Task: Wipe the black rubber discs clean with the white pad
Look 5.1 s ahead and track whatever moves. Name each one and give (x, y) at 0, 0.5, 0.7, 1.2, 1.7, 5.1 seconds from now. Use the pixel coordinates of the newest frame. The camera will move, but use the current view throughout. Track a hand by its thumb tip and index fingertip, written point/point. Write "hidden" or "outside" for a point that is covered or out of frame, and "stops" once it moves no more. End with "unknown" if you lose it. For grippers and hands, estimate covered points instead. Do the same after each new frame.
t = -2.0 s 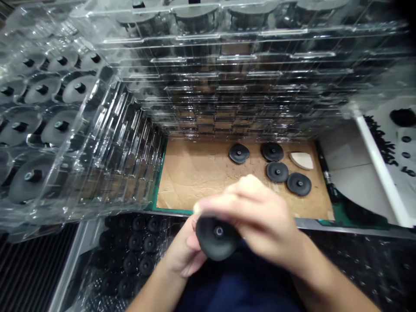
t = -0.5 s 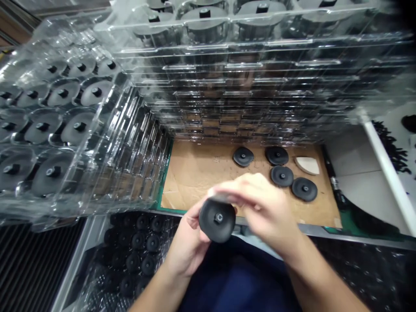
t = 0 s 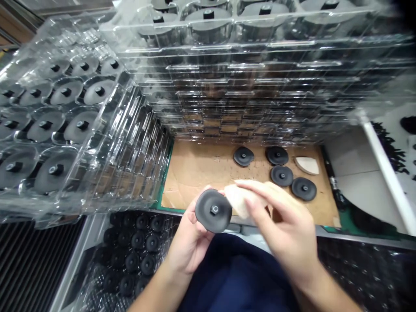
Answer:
black rubber disc: (214, 211) (207, 216) (205, 221) (233, 232) (236, 282) hidden
left hand: (210, 223)/(212, 190) (201, 232)/(206, 190) (186, 230)/(206, 193) (237, 253)/(217, 195) outside/(239, 238) unknown
right hand: (237, 204)/(225, 193) (242, 193)/(235, 189) (237, 195)/(231, 188) (257, 219)/(251, 206) (245, 302)/(236, 278) unknown

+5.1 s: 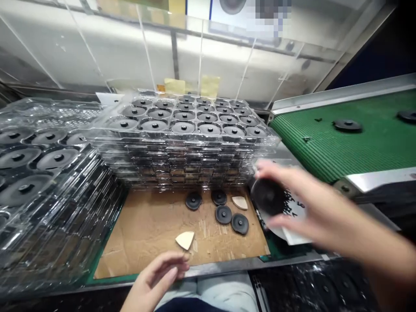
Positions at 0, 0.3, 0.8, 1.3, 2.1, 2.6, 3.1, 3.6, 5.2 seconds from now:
black rubber disc: (268, 197) (209, 280) (145, 245) (142, 242) (147, 248) (157, 245) (156, 243) (156, 246) (166, 254)
white triangular pad: (185, 240) (185, 240) (184, 243) (163, 236) (172, 239) (176, 225) (179, 243) (169, 263) (150, 259)
right hand: (268, 213)/(263, 159) outside/(203, 247) (183, 249)/(183, 239) (159, 251)/(147, 244) (174, 239)/(160, 238) (180, 248)/(166, 243) (180, 256)/(166, 249) (174, 265)/(162, 255) (167, 264)/(153, 257)

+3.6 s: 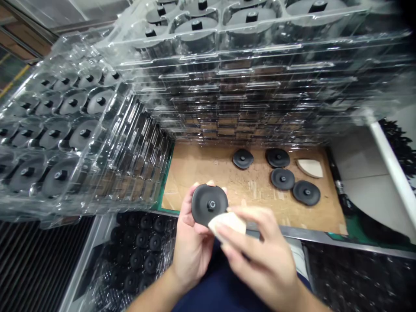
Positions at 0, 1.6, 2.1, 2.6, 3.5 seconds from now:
black rubber disc: (210, 205) (222, 215) (228, 239) (226, 230) (223, 217)
white triangular pad: (227, 225) (209, 224) (234, 212) (239, 207) (245, 199)
left hand: (217, 216)/(197, 188) (226, 231)/(222, 196) (222, 236)/(236, 210) unknown
right hand: (233, 228)/(218, 216) (230, 233)/(211, 222) (233, 219)/(214, 222) (222, 223)/(203, 223) (244, 205)/(234, 190)

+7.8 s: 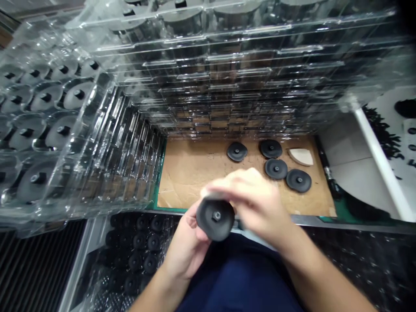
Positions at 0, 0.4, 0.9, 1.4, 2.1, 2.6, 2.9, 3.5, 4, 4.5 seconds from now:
black rubber disc: hidden (208, 204) (212, 218) (201, 211) (218, 215) (219, 226) (219, 231) (205, 201) (217, 213) (214, 220)
white triangular pad: (212, 194) (234, 209) (201, 197) (213, 189) (233, 192) (228, 207) (224, 211) (230, 217) (207, 216) (229, 235)
right hand: (227, 196)/(207, 199) (236, 204)/(229, 201) (209, 210)/(195, 204) (237, 191)/(216, 186) (250, 204)/(234, 193) (226, 205)/(205, 208) (221, 211)/(201, 217) (232, 213)/(225, 210) (220, 219)/(205, 209) (235, 234)/(218, 231)

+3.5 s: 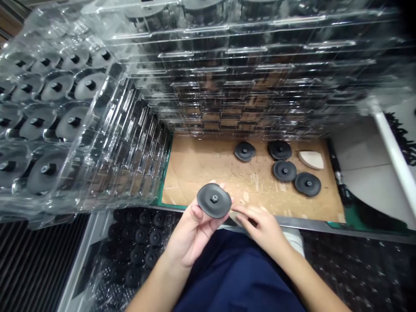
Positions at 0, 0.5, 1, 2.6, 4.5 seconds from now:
black rubber disc: (214, 200) (226, 212) (226, 221) stops
white triangular pad: (236, 217) (219, 216) (243, 237) (227, 212) (240, 178)
left hand: (200, 205)/(212, 186) (222, 212)/(224, 193) (228, 231)/(228, 197) (216, 225)/(228, 204) (228, 225)/(230, 197)
right hand: (238, 213)/(231, 209) (233, 220)/(217, 209) (249, 236)/(231, 232) (240, 224)/(218, 221) (244, 185)/(230, 178)

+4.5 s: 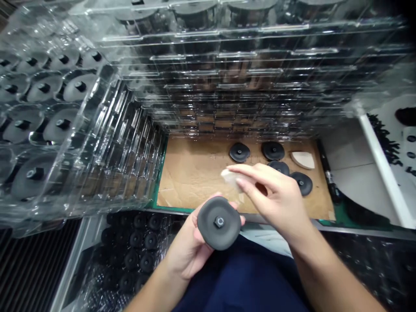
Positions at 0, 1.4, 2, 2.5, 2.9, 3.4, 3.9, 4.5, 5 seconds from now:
white triangular pad: (233, 179) (219, 199) (231, 209) (223, 239) (218, 197) (250, 211) (241, 222) (222, 246) (277, 211)
left hand: (222, 226)/(224, 198) (211, 239)/(222, 201) (220, 229)/(222, 198) (216, 232)/(215, 198) (219, 233)/(222, 199) (218, 238)/(227, 203) unknown
right hand: (237, 186)/(224, 179) (234, 201)/(212, 204) (244, 214)/(228, 196) (227, 238)/(211, 235) (238, 197)/(216, 198) (249, 211)/(241, 203) (240, 242)/(212, 253) (234, 259)/(216, 245) (269, 215)/(262, 195)

